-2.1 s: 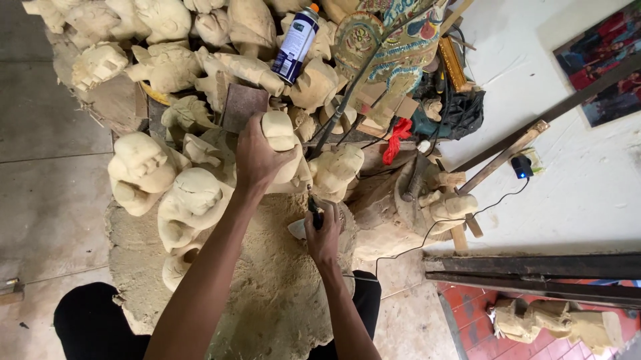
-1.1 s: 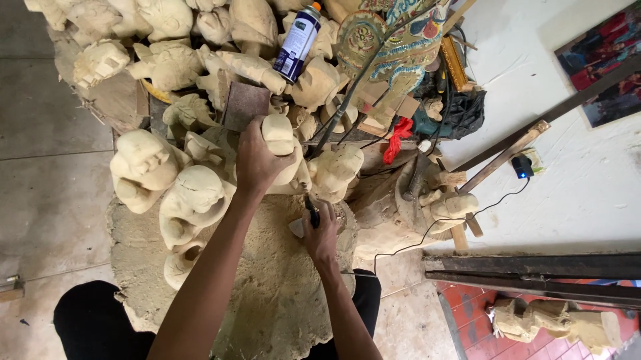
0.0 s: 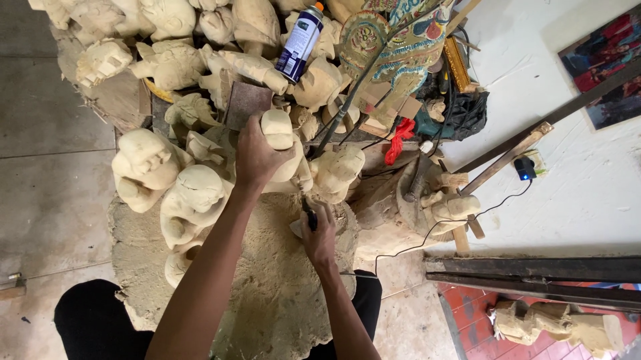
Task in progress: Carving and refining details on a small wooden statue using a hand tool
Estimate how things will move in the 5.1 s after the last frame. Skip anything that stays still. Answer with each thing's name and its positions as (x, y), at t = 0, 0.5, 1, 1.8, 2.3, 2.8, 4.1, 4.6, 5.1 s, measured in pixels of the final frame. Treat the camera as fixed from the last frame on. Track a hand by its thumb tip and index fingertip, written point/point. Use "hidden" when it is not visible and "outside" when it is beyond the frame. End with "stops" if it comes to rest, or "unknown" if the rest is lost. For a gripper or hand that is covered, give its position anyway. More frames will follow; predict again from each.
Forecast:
left hand: (295, 148)/(263, 116) (294, 147)/(264, 114) (294, 147)/(265, 114) (295, 147)/(264, 114) (289, 132)/(258, 108) stops
right hand: (303, 214)/(305, 205) (310, 211)/(315, 203) (308, 212)/(310, 203) (309, 208)/(313, 199) (308, 203)/(315, 198) (305, 202)/(311, 198) (309, 201)/(315, 195) (307, 203)/(312, 197) (299, 210)/(302, 202)

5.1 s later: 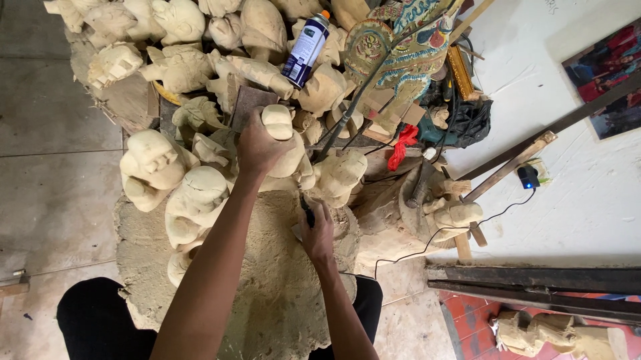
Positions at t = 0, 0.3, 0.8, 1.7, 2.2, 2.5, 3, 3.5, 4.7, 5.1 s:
right hand: (301, 213)/(305, 205) (312, 205)/(317, 199) (302, 209)/(305, 203) (308, 206)/(313, 201) (307, 211)/(311, 201) (307, 208)/(311, 201) (310, 204)/(316, 197) (302, 208)/(307, 201) (307, 209)/(312, 202) (300, 211)/(303, 200)

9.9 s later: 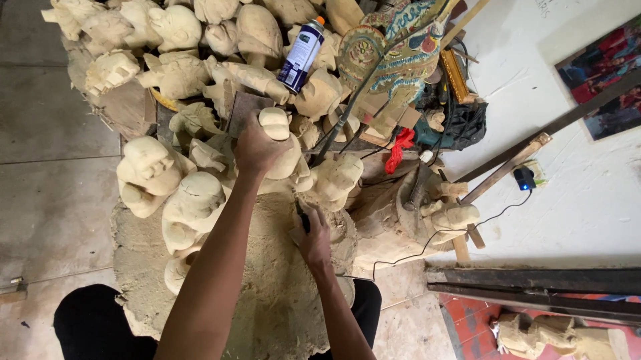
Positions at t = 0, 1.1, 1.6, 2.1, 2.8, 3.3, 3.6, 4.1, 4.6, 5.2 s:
black rotary carving tool: (304, 218) (324, 216) (323, 213) (315, 210) (318, 208) (318, 210) (318, 208) (315, 210) (311, 210) (305, 212)
left hand: (290, 136)/(264, 116) (296, 133)/(263, 115) (293, 136)/(260, 119) (294, 134)/(260, 120) (293, 133)/(257, 115) (293, 133)/(260, 118) (291, 133)/(258, 117) (292, 132)/(259, 116) (281, 134)/(248, 121) (280, 138)/(240, 125)
right hand: (295, 216)/(300, 206) (320, 214)/(324, 202) (316, 209)/(318, 207) (303, 207)/(307, 210) (309, 207)/(311, 206) (309, 207)/(312, 205) (310, 206)/(313, 205) (305, 207)/(309, 206) (303, 208)/(306, 210) (297, 210)/(300, 211)

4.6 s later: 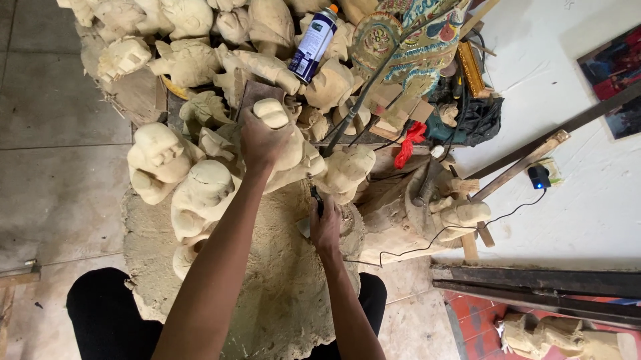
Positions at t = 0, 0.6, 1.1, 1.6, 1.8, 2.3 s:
left hand: (291, 125)/(258, 111) (289, 129)/(250, 114) (289, 137)/(245, 119) (287, 136)/(249, 112) stops

